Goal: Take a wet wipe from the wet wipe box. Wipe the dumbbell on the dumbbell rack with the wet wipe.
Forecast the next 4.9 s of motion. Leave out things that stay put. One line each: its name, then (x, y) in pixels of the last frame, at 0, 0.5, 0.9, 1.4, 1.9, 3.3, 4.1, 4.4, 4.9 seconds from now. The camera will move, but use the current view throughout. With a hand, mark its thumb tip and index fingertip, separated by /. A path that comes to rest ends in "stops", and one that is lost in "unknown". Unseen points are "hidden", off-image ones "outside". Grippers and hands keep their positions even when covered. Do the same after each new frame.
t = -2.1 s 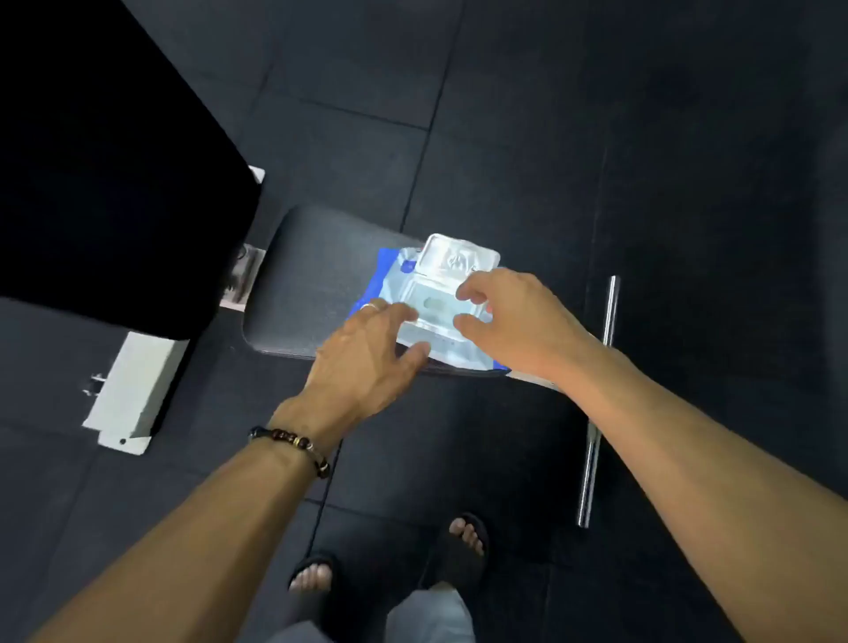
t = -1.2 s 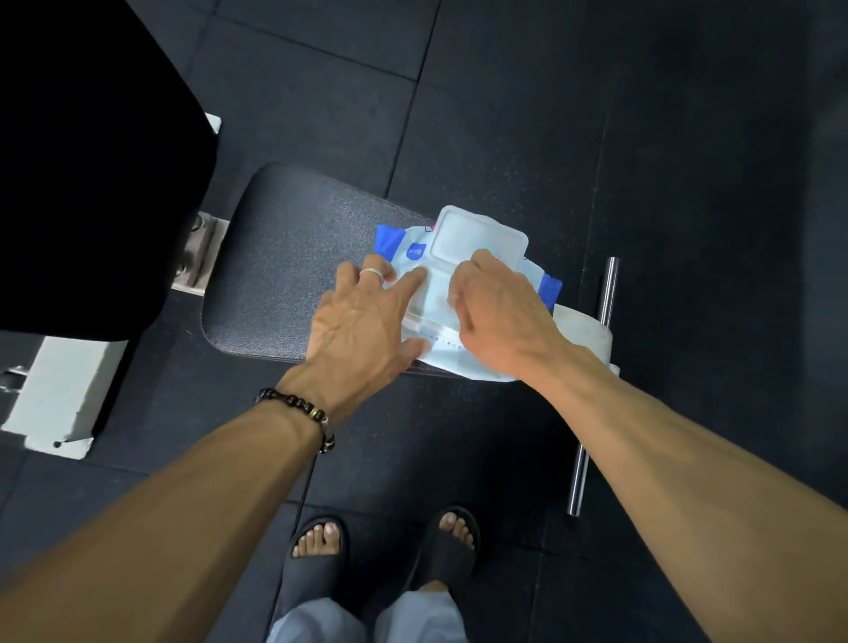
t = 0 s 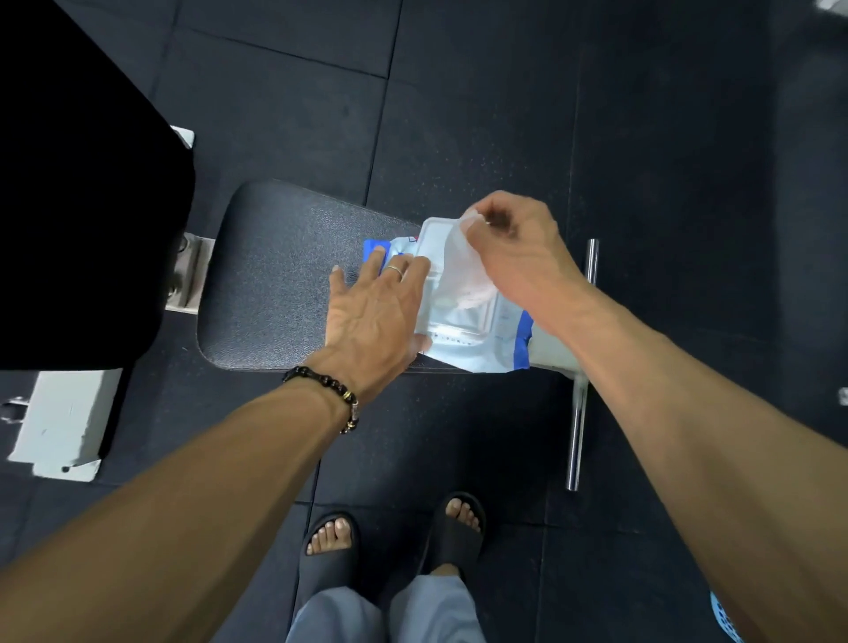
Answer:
white wet wipe: (462, 269) (528, 291) (670, 353) outside outside outside outside outside outside
left hand: (431, 335)/(422, 264) (524, 332)/(527, 258) (719, 296)/(720, 306) outside outside outside outside outside outside
right hand: (470, 215)/(460, 231) (521, 234)/(510, 259) (743, 327)/(695, 312) outside outside outside outside outside outside

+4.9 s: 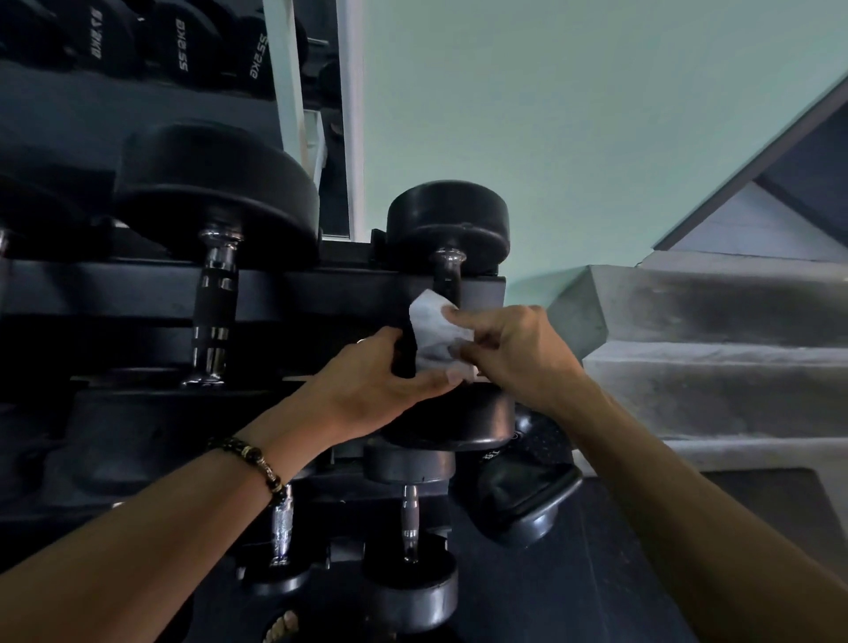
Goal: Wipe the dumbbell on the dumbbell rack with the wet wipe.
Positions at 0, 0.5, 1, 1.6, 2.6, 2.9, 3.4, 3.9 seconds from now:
white wet wipe: (436, 331) (448, 314) (444, 281) (457, 314) (447, 336) (438, 318) (425, 293) (437, 342)
left hand: (462, 369)/(426, 346) (462, 366)/(425, 379) (461, 388)/(409, 367) (462, 389)/(416, 363) (461, 389)/(419, 376) (464, 396)/(400, 347) (460, 395)/(397, 346) (460, 393)/(419, 370)
right hand: (457, 344)/(445, 312) (465, 300)/(446, 294) (460, 269)/(453, 276) (451, 287)/(470, 281) (460, 326)/(461, 323) (466, 336)/(456, 335) (459, 303)/(438, 322) (466, 367)/(453, 381)

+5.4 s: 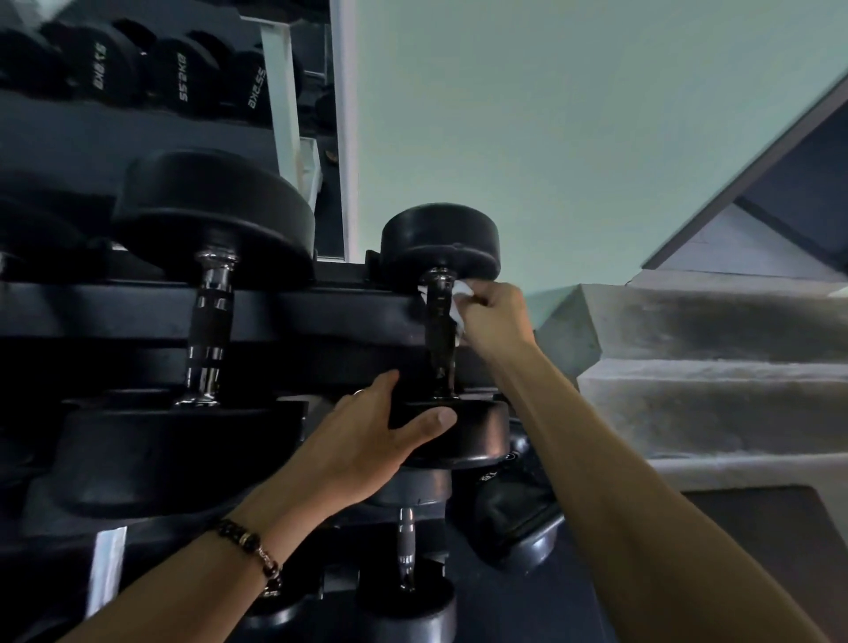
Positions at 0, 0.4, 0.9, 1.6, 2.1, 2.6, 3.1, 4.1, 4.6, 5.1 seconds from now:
white wet wipe: (460, 304) (459, 307) (459, 369) (461, 353) (460, 346) (452, 310) (458, 365) (400, 337) (419, 304) (417, 312)
left hand: (455, 410)/(407, 358) (458, 410)/(415, 374) (457, 406)/(417, 379) (458, 411)/(412, 383) (456, 411)/(399, 382) (454, 409)/(396, 382) (456, 408)/(420, 409) (402, 322)/(395, 314) (427, 297)/(431, 315) (431, 293)/(422, 300)
right hand: (458, 298)/(440, 306) (449, 292)/(443, 295) (466, 373)/(474, 388) (461, 349)/(471, 373) (455, 340)/(442, 336) (441, 307)/(433, 314) (458, 372)/(465, 389) (459, 395)/(488, 369) (458, 395)/(489, 375) (461, 398)/(480, 377)

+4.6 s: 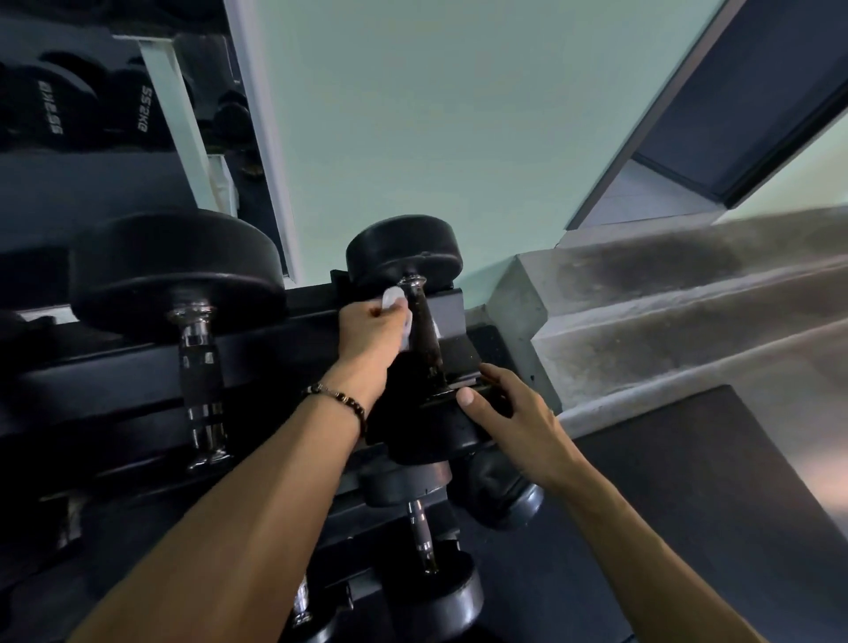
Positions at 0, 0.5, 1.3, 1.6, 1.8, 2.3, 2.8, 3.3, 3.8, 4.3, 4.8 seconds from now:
white wet wipe: (398, 313) (399, 321) (398, 293) (413, 313) (409, 316) (407, 314) (423, 376) (420, 347) (425, 358) (427, 350) (401, 297)
left hand: (403, 305)/(412, 321) (407, 301)/(402, 309) (407, 289)/(415, 318) (405, 288)/(424, 341) (414, 317)/(424, 336) (416, 312)/(424, 310) (442, 382)/(443, 392) (434, 358)/(432, 353) (439, 367)/(436, 364) (445, 356)/(423, 355) (422, 302)/(414, 298)
right hand: (461, 390)/(474, 363) (463, 392)/(467, 366) (464, 391)/(467, 365) (464, 390)/(465, 365) (465, 392)/(463, 366) (464, 392)/(463, 367) (462, 393)/(460, 372) (460, 390)/(469, 358) stops

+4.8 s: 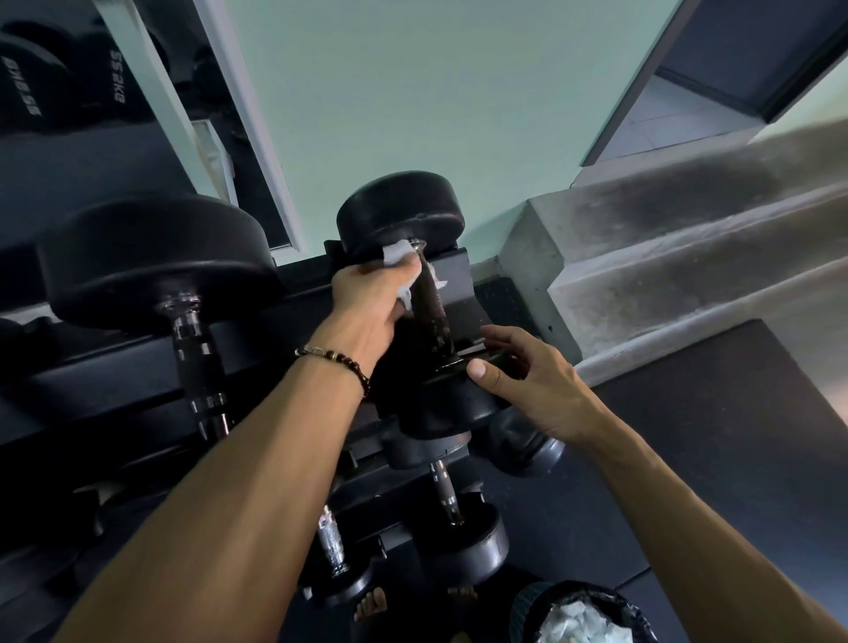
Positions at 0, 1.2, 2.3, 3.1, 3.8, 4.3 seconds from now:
white wet wipe: (400, 265) (411, 320) (312, 437) (181, 347) (171, 319) (190, 395)
left hand: (423, 269)/(415, 266) (427, 311)/(431, 317) (307, 456)/(259, 379) (186, 523)/(169, 439) (166, 537)/(144, 422) (166, 539)/(140, 419)
right hand: (470, 365)/(476, 328) (468, 364)/(477, 325) (324, 414)/(301, 429) (195, 346)/(202, 372) (180, 310)/(201, 339) (192, 369)/(176, 371)

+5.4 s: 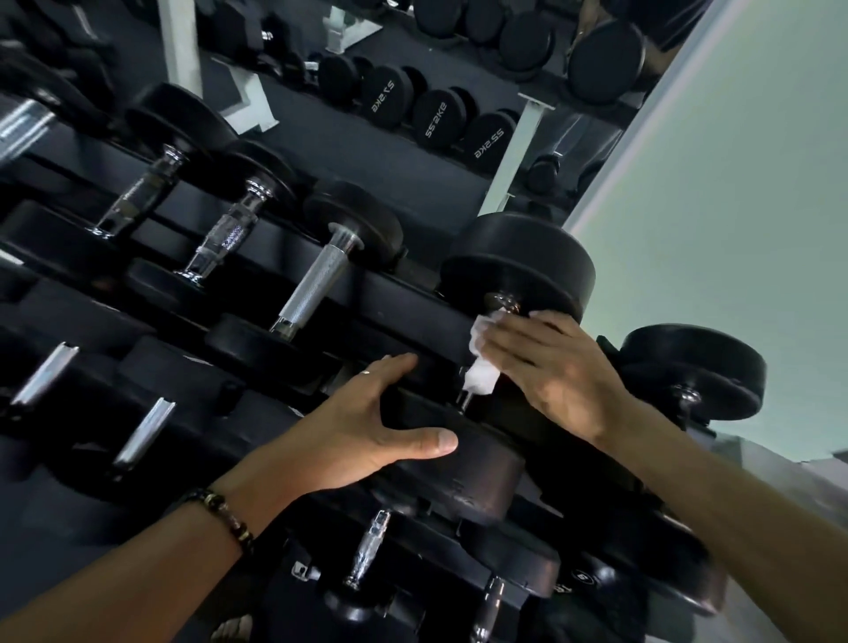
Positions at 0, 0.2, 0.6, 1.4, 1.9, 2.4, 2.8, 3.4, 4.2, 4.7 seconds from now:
white wet wipe: (484, 354) (459, 374) (481, 354) (456, 372) (466, 370) (506, 316) (502, 326) (484, 362) (499, 326) (482, 383)
right hand: (505, 355)/(475, 339) (489, 395)/(460, 377) (505, 347)/(473, 331) (487, 390)/(460, 374) (492, 381)/(454, 361) (513, 310)/(511, 309) (497, 329)/(489, 343) (483, 365)/(476, 367) (496, 341)/(481, 326) (476, 406)/(456, 398)

